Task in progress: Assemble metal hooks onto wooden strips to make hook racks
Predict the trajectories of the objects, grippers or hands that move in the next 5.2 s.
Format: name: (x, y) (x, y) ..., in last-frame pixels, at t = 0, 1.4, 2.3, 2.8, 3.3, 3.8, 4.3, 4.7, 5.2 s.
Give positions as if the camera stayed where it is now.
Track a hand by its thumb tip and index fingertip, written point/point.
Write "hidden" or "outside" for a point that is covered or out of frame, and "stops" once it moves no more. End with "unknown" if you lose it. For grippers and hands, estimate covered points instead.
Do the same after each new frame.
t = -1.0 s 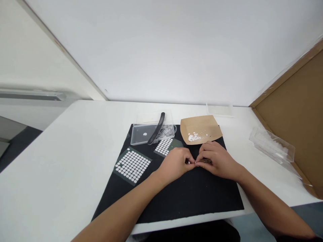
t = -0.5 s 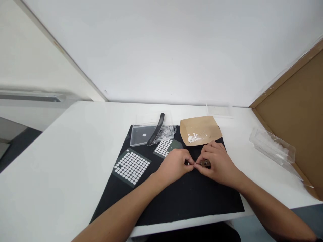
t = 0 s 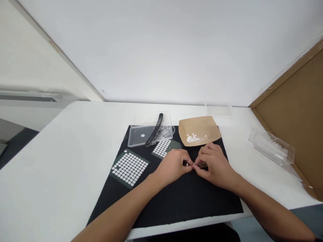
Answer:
small metal hook: hidden (199, 165) (198, 165) (198, 164) (201, 161) (205, 162) (201, 161) (200, 158) (200, 158)
left hand: (190, 167)/(193, 168) (193, 166)/(193, 165) (195, 166)/(196, 168) (194, 167)/(195, 166) (198, 168)/(199, 163) (199, 169)/(207, 165) (198, 163)/(202, 161) (196, 159)/(198, 158) (197, 157)/(198, 159)
right hand: (195, 166)/(197, 168) (201, 159)/(202, 156) (200, 166)/(200, 164) (200, 164)/(200, 166) (202, 162)/(201, 162) (202, 169)/(202, 171) (201, 165)/(200, 166) (202, 162)/(200, 161) (202, 159)/(199, 160)

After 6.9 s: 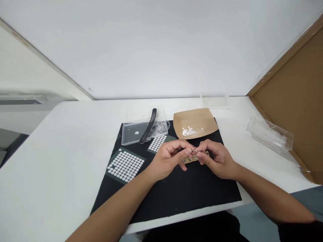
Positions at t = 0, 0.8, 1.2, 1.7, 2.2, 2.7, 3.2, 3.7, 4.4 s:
small metal hook: (194, 151) (194, 151) (195, 151) (195, 155) (192, 161) (196, 150) (195, 156) (193, 157) (193, 158)
left hand: (192, 151)/(194, 152) (192, 155)/(195, 152) (194, 151)/(194, 150) (191, 159)/(192, 158) (192, 160)/(189, 165) (185, 144)/(186, 148) (181, 140)/(183, 147) (181, 138)/(181, 142) (179, 136)/(178, 139)
right hand: (196, 155)/(197, 159) (197, 152)/(197, 157) (195, 152)/(196, 157) (196, 153)/(192, 156) (196, 158)/(192, 159) (199, 149)/(197, 152) (194, 159)/(194, 157) stops

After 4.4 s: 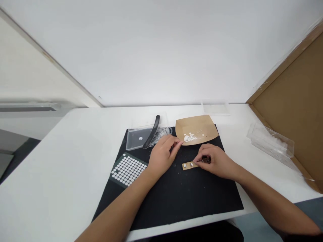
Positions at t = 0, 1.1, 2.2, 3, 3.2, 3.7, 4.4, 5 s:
small metal hook: hidden hidden (202, 162) (199, 157) (197, 153) (197, 161) (194, 160) (194, 160)
left hand: (181, 142)/(180, 145) (178, 138)/(181, 137) (191, 170)/(188, 164) (192, 171)/(189, 164) (193, 167)/(194, 156) (196, 168)/(200, 160) (194, 161)/(193, 160) (194, 162)/(189, 169)
right hand: (197, 163)/(194, 165) (195, 162)/(196, 163) (200, 165)/(200, 163) (201, 155)/(199, 157) (199, 153)/(198, 149) (196, 165)/(206, 158) (193, 164)/(194, 162) (194, 161)/(197, 161)

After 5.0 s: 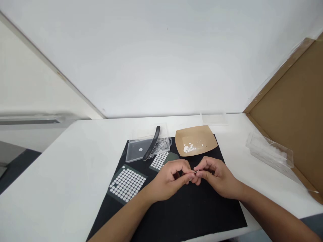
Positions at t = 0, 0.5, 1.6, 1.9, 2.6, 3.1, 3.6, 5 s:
small metal hook: (195, 173) (193, 179) (193, 176) (194, 173) (194, 168) (199, 166) (202, 163) (197, 165)
left hand: (194, 175)/(189, 181) (194, 185)/(188, 187) (193, 178)/(186, 180) (194, 171)/(190, 175) (191, 163)/(190, 169) (182, 156)/(179, 171) (183, 156)/(186, 159) (177, 150)/(175, 154)
right hand: (195, 174)/(197, 174) (193, 180)/(195, 179) (195, 177)/(194, 177) (197, 171)/(196, 171) (199, 169)/(198, 170) (200, 166)/(200, 167) (201, 164)/(200, 165) (200, 167)/(200, 167)

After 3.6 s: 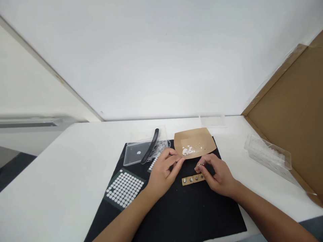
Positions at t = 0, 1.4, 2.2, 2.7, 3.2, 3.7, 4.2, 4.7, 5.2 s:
small metal hook: (201, 165) (196, 168) (195, 169) (195, 169) (195, 173) (196, 176) (196, 178) (202, 174) (203, 176)
left hand: (182, 159)/(184, 162) (175, 153)/(174, 157) (177, 153)/(184, 148) (191, 173)/(193, 166) (193, 174)/(195, 173) (192, 176)/(195, 175) (194, 180)/(197, 177) (197, 190)/(196, 178) (196, 186)/(192, 180)
right hand: (200, 167)/(199, 168) (198, 170)/(199, 170) (198, 170)/(197, 171) (197, 168)/(196, 170) (195, 171)/(196, 172) (196, 178)/(196, 177) (196, 179)/(192, 168) (203, 175)/(202, 177) (205, 178)/(203, 179)

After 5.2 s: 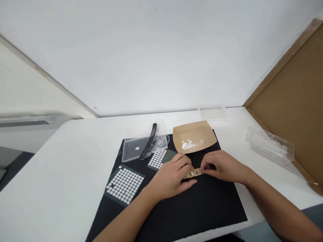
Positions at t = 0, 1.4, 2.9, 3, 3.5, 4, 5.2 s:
left hand: (196, 180)/(192, 175) (195, 178)/(190, 175) (195, 171)/(197, 164) (196, 171)/(197, 164) (195, 169)/(196, 163) (194, 168)/(195, 166) (195, 171)/(195, 171)
right hand: (205, 171)/(203, 173) (206, 171)/(202, 172) (197, 168)/(196, 159) (198, 167)/(196, 162) (199, 161)/(197, 159) (194, 165)/(192, 158) (198, 165)/(202, 163)

